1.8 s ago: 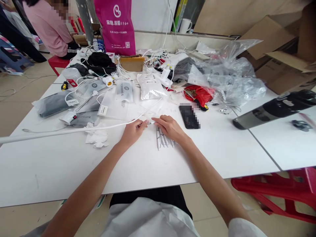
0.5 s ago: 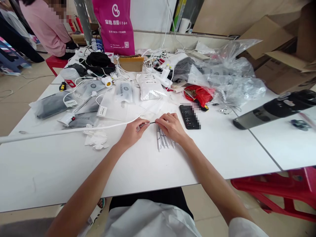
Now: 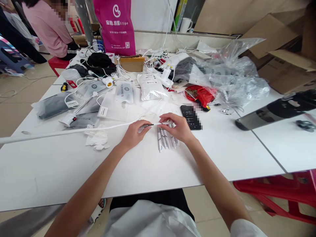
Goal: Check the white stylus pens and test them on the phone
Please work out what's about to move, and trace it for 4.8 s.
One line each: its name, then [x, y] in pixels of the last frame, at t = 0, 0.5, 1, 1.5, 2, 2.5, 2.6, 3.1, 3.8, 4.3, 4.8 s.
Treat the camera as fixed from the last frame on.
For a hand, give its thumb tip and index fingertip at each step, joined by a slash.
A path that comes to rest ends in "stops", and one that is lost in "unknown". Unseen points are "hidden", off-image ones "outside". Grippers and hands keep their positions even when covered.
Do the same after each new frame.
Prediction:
white stylus pen with grey grip: [156, 124] [162, 121] [165, 120] [165, 119] [173, 113] [173, 117] [168, 120] [162, 122] [174, 111] [160, 120] [160, 120]
left hand: [152, 127]/[153, 126] [158, 129]/[160, 130] [159, 130]/[162, 131] [158, 128]/[161, 131] [157, 127]/[159, 131] [157, 127]/[158, 131] [157, 127]/[158, 131] [156, 128]/[158, 128] [155, 126]/[153, 128] stops
right hand: [158, 126]/[160, 119] [163, 125]/[168, 109] [165, 121]/[173, 108] [166, 121]/[173, 108] [172, 115]/[169, 109] [165, 118]/[166, 120] [163, 121]/[163, 121] [157, 125]/[158, 126] [175, 110]/[172, 109] [162, 119]/[162, 117] [164, 116]/[165, 118]

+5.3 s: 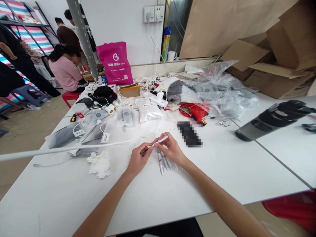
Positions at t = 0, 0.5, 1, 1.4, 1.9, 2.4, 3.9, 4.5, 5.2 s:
white stylus pen with grey grip: [157, 142] [157, 142] [154, 148] [155, 147] [155, 146] [156, 147] [153, 149] [155, 144] [168, 136]
left hand: [154, 147]/[154, 148] [151, 150]/[155, 145] [154, 151]/[153, 148] [154, 150]/[154, 147] [150, 149]/[154, 144] [149, 149]/[150, 148] [151, 150]/[150, 149] [146, 144]/[146, 142] [153, 150]/[153, 147]
right hand: [155, 145]/[160, 140] [157, 144]/[160, 138] [155, 146]/[158, 145] [156, 147]/[158, 144] [157, 146]/[159, 148] [156, 147]/[157, 146] [156, 151]/[155, 149] [158, 147]/[157, 145] [173, 129]/[173, 131]

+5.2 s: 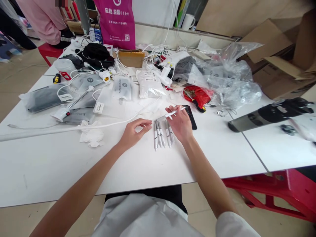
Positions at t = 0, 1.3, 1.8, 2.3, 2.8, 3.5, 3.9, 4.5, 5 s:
white stylus pen with grey grip: [170, 114] [192, 111] [176, 135] hidden hidden hidden hidden [175, 122] [175, 122]
white stylus pen with grey grip: [155, 136] [155, 136] [156, 138] [151, 135] [150, 137] [135, 129] [137, 132] [139, 132] [141, 131]
white stylus pen with grey grip: [159, 134] [159, 134] [159, 134] [158, 134] [161, 135] [174, 123] [172, 128] [181, 139] [178, 136]
left hand: [152, 126]/[152, 124] [159, 140]/[159, 134] [161, 156]/[160, 140] [159, 153]/[156, 140] [154, 142]/[156, 144] [130, 108]/[130, 126] [132, 114]/[129, 125] [133, 117]/[131, 125] [135, 116]/[135, 122]
right hand: [178, 107]/[176, 110] [200, 108]/[191, 109] [174, 140]/[172, 131] [162, 151]/[156, 141] [163, 146]/[159, 146] [183, 105]/[184, 111] [180, 111]/[182, 115] [194, 114]/[191, 120] [195, 107]/[190, 119]

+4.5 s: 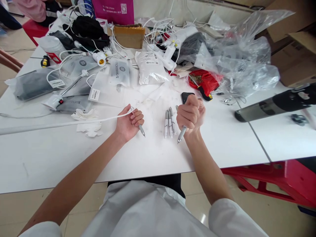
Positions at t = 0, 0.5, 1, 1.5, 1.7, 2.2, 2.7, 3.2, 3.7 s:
white stylus pen with grey grip: [178, 111] [178, 111] [178, 111] [178, 111] [178, 111] [172, 120] [168, 122] stops
white stylus pen with grey grip: [138, 122] [140, 121] [148, 111] [155, 119] [156, 121] stops
white stylus pen with grey grip: [184, 129] [181, 126] [175, 112] [160, 118] [161, 119] [162, 122] stops
white stylus pen with grey grip: [170, 124] [170, 124] [170, 124] [170, 124] [167, 118] [166, 123] [164, 124] [164, 122] [163, 121]
white stylus pen with grey grip: [173, 121] [173, 121] [173, 121] [173, 121] [173, 121] [168, 121] [165, 123] [165, 121] [165, 121]
left hand: [132, 105]/[129, 113] [133, 104]/[134, 110] [151, 111]/[152, 109] [150, 126]/[161, 126] [151, 128]/[162, 126] [161, 139]/[163, 126] [164, 145]/[163, 129] [164, 139]/[164, 128] [165, 140]/[164, 129]
right hand: [201, 100]/[197, 108] [202, 93]/[195, 107] [196, 85]/[185, 100] [160, 130]/[154, 120] [162, 134]/[157, 121] [164, 135]/[164, 119] [166, 141]/[163, 124] [168, 139]/[165, 125] [169, 137]/[165, 125]

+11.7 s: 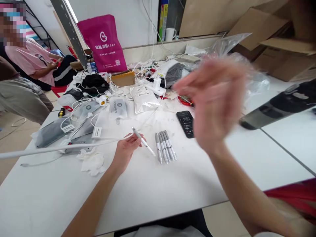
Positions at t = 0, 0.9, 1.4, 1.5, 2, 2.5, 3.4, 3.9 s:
white stylus pen with grey grip: [144, 142] [150, 130] [144, 142] [143, 139] [145, 139] [145, 141] [146, 135] [145, 139]
left hand: [142, 140]/[144, 137] [139, 140]/[134, 127] [136, 141]/[136, 152] [138, 141]/[137, 145] [141, 141]/[139, 138] [137, 138]/[136, 151] [135, 138]/[136, 138] [141, 144]/[145, 140]

